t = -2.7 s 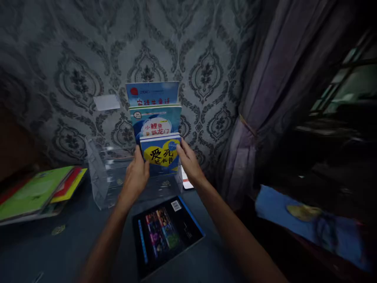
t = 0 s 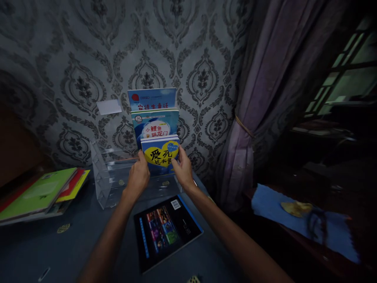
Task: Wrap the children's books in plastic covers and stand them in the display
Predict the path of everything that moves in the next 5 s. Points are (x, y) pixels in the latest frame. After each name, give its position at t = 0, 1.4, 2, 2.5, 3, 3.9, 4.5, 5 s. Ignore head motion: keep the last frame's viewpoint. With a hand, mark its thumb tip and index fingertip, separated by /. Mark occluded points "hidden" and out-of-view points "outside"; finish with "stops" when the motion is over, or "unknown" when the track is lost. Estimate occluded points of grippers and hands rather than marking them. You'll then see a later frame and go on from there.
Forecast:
Earth cover book with black back: (167, 230) (167, 230) (167, 230) (168, 224) (165, 227) (163, 229) (162, 236) (149, 265)

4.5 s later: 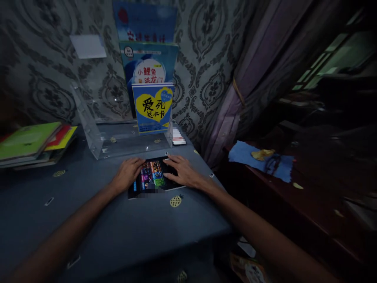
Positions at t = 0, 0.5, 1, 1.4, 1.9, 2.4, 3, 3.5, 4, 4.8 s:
Earth cover book with black back: (154, 176) (144, 191) (145, 192) (145, 194) (146, 192) (143, 193) (147, 191) (150, 193) (149, 188) (151, 191)
left hand: (141, 166)/(147, 162) (146, 179)/(153, 171) (139, 172)/(150, 164) (136, 167)/(145, 160) (138, 167)/(141, 157) (164, 189)/(165, 184) (170, 222)/(176, 204) (126, 223)/(144, 214) (153, 222)/(148, 203) (140, 224)/(149, 205)
right hand: (163, 175)/(162, 162) (160, 216)/(158, 197) (162, 216)/(160, 203) (152, 187)/(147, 184) (146, 168)/(140, 166) (147, 167)/(140, 166) (150, 173)/(144, 168) (172, 196)/(169, 189) (147, 183)/(138, 177) (153, 176)/(148, 169)

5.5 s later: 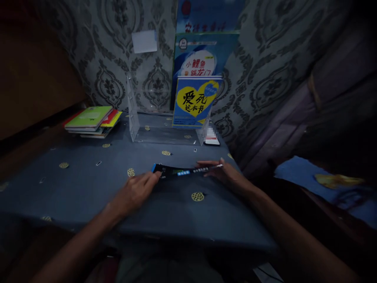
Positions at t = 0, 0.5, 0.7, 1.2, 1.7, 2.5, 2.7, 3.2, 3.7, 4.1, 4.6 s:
Earth cover book with black back: (186, 171) (180, 166) (176, 175) (176, 174) (174, 175) (176, 173) (176, 172) (176, 172) (179, 170) (177, 172) (174, 171)
left hand: (153, 181)/(162, 176) (157, 162)/(156, 157) (160, 174)/(155, 162) (157, 179)/(158, 169) (163, 159)/(166, 154) (182, 158)/(192, 154) (181, 157)/(190, 153) (186, 165)/(194, 167) (183, 194)/(201, 201) (171, 181)/(184, 185) (167, 178)/(177, 179)
right hand: (214, 158)/(197, 164) (203, 152)/(203, 150) (191, 156)/(194, 157) (185, 155)/(190, 157) (186, 154)/(186, 153) (197, 152)/(193, 144) (197, 152)/(194, 143) (195, 154)/(190, 145) (195, 154)/(189, 147) (189, 164)/(184, 158) (175, 208)/(165, 199)

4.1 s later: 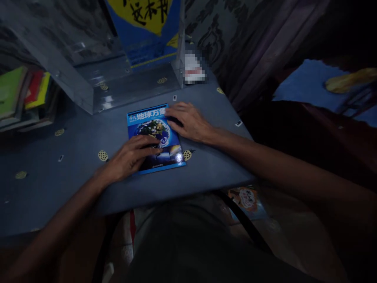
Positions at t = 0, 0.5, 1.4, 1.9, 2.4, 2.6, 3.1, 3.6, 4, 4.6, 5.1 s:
Earth cover book with black back: (154, 138) (150, 140) (152, 138) (133, 136) (135, 133) (136, 132) (136, 132) (134, 133) (133, 136) (139, 136) (137, 130)
left hand: (148, 153)/(164, 152) (144, 151)/(156, 147) (149, 140)/(158, 136) (161, 130)/(155, 126) (161, 131)/(159, 127) (161, 130)/(161, 126) (159, 130)/(159, 127) (163, 131)/(158, 126) (161, 133)/(158, 130) (129, 139)/(128, 136) (151, 161)/(149, 141)
right hand: (168, 121)/(161, 116) (160, 179)/(148, 173) (179, 145)/(167, 142) (155, 170)/(145, 172) (173, 104)/(162, 104) (174, 108)/(162, 106) (174, 109)/(162, 107) (170, 120)/(162, 118) (167, 126)/(168, 131) (162, 117)/(159, 112) (155, 109)/(148, 102)

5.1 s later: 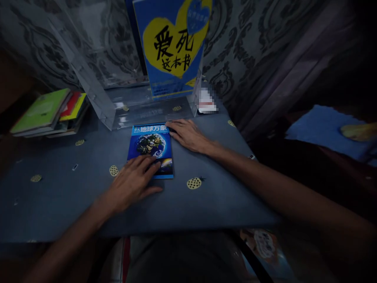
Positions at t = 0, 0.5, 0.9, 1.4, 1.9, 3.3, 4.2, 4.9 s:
left hand: (160, 183)/(160, 162) (157, 176)/(162, 166) (156, 175)/(161, 168) (158, 168)/(162, 164) (167, 135)/(171, 127) (135, 143)/(136, 133) (137, 141)/(135, 134) (138, 140)/(139, 133)
right hand: (169, 132)/(163, 125) (168, 142)/(162, 137) (165, 162)/(161, 148) (164, 181)/(160, 146) (164, 182)/(163, 142) (157, 176)/(160, 143) (168, 150)/(165, 137) (176, 139)/(171, 136)

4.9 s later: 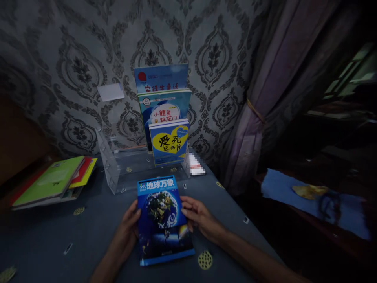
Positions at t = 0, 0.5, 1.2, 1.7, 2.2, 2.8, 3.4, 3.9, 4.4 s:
Earth cover book with black back: (163, 218) (164, 216) (168, 200) (173, 190) (170, 198) (178, 187) (172, 155) (172, 154) (172, 159)
left hand: (146, 208)/(143, 197) (145, 209)/(143, 198) (150, 196)/(151, 187) (152, 196)/(157, 185) (156, 195)/(158, 197) (162, 181)/(165, 181) (159, 161)/(158, 159) (157, 162)/(157, 158) (157, 166)/(156, 162)
right hand: (180, 208)/(174, 201) (181, 208)/(176, 202) (186, 195)/(183, 186) (192, 194)/(189, 185) (196, 200)/(189, 190) (189, 189)/(187, 178) (191, 158)/(187, 153) (189, 158)/(185, 150) (189, 161)/(186, 152)

